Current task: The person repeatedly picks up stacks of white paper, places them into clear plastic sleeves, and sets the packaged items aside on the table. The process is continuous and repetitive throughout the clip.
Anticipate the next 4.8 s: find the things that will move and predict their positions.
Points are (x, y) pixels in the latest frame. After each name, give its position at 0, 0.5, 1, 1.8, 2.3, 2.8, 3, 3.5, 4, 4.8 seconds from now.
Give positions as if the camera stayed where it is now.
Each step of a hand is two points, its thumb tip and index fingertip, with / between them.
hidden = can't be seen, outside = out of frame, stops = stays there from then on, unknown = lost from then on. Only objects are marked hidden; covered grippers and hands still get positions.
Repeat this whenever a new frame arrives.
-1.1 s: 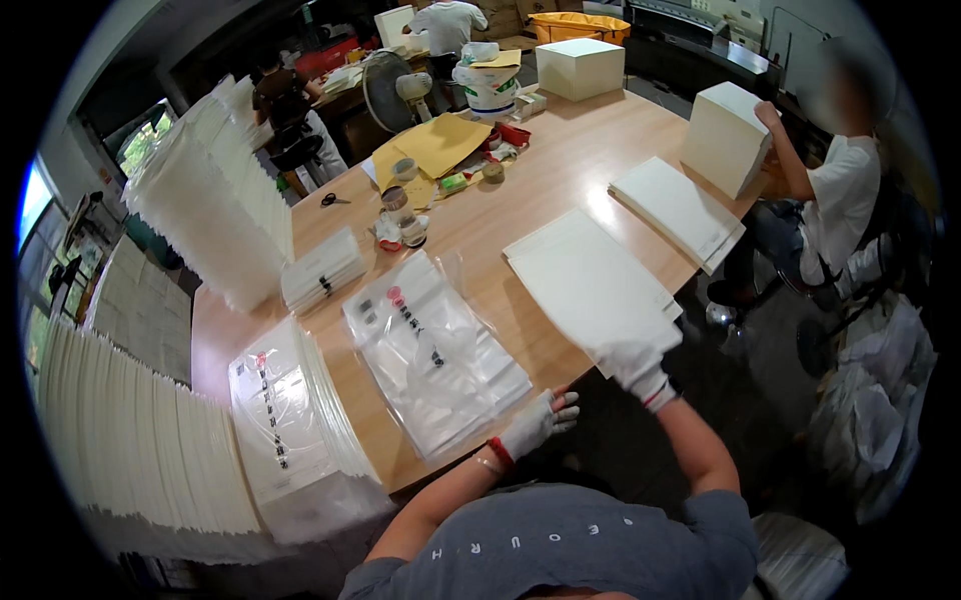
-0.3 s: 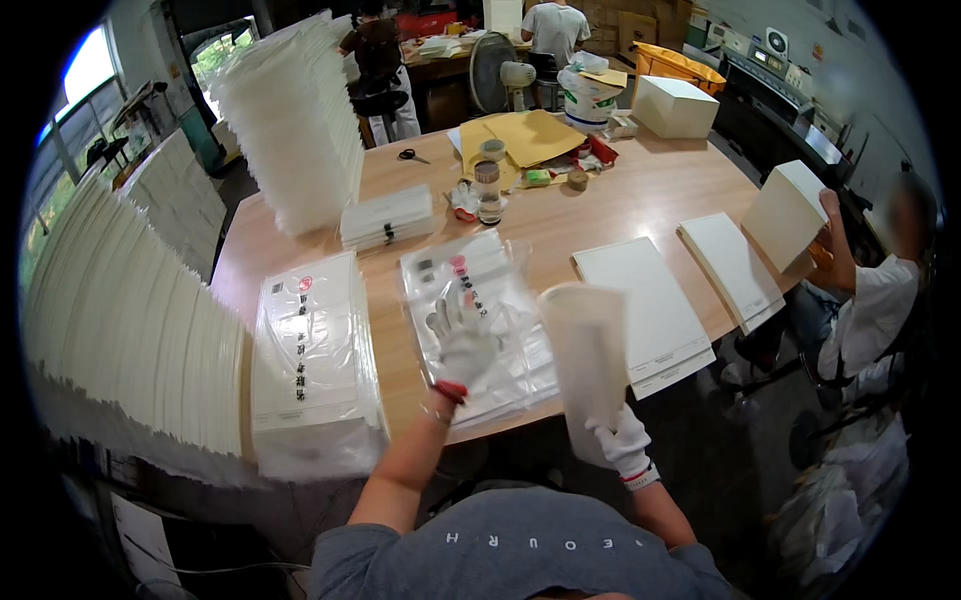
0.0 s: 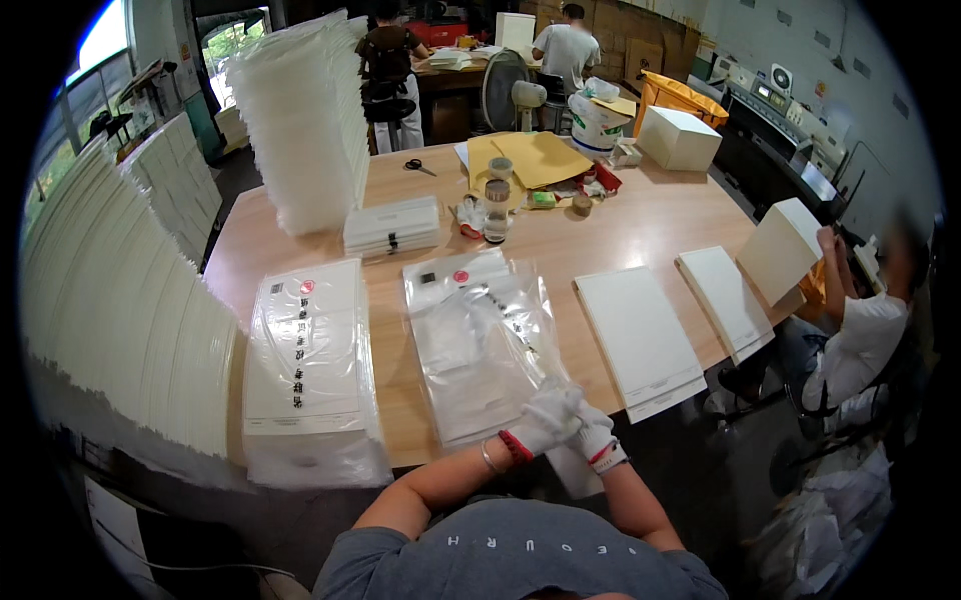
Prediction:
white paper stack: (547, 402) (513, 405) (514, 408) (432, 361) (304, 351) stops
clear printed plastic sleeve: (486, 342) (499, 326) (512, 391) (433, 371) (304, 361) stops
left hand: (566, 407)/(570, 378) (457, 375)/(452, 359) (466, 469)/(461, 464) (389, 491)/(392, 493) (277, 484)/(276, 475) (501, 418)/(503, 406) (492, 409)/(490, 408) (456, 339)/(451, 344) (488, 335)/(484, 305) (591, 414)/(596, 415)
right hand: (554, 422)/(562, 406) (558, 363)/(568, 347) (578, 462)/(578, 437) (505, 432)/(489, 420) (397, 476)/(391, 473) (562, 456)/(558, 453) (552, 451)/(547, 449) (519, 384)/(526, 376) (513, 408)/(510, 399) (635, 393)/(634, 392)

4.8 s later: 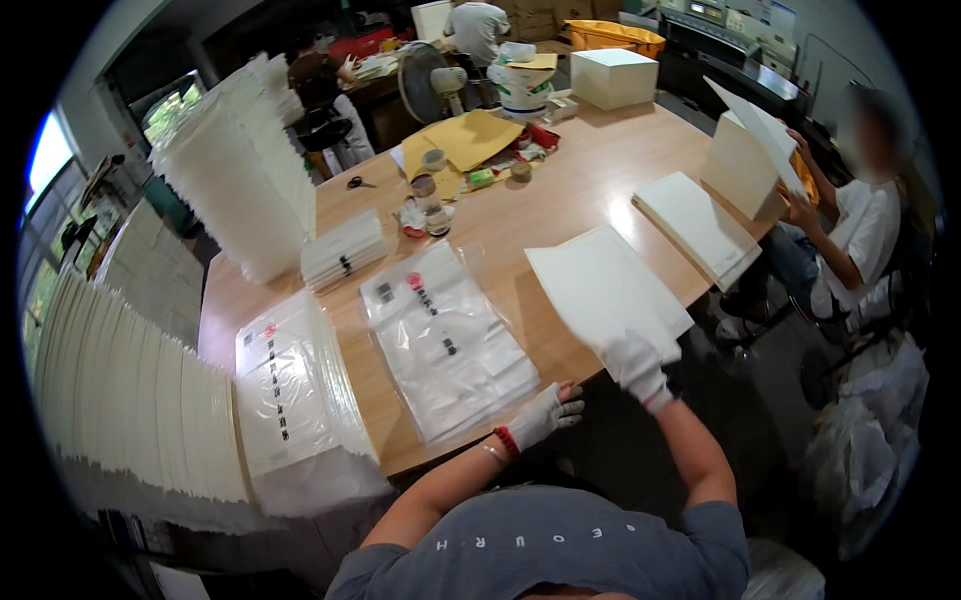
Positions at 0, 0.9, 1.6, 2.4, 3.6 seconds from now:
white paper stack: (601, 294) (503, 383) (489, 388) (471, 386) (290, 381)
clear printed plastic sleeve: (444, 343) (433, 332) (455, 317) (473, 391) (293, 390)
left hand: (564, 385)/(574, 384) (462, 351)/(447, 322) (424, 372)/(417, 361) (452, 489)/(450, 488) (424, 487)/(426, 482)
right hand: (609, 353)/(608, 352) (547, 419)/(547, 405) (520, 346)/(526, 321) (560, 449)/(555, 429) (474, 457)/(472, 454)

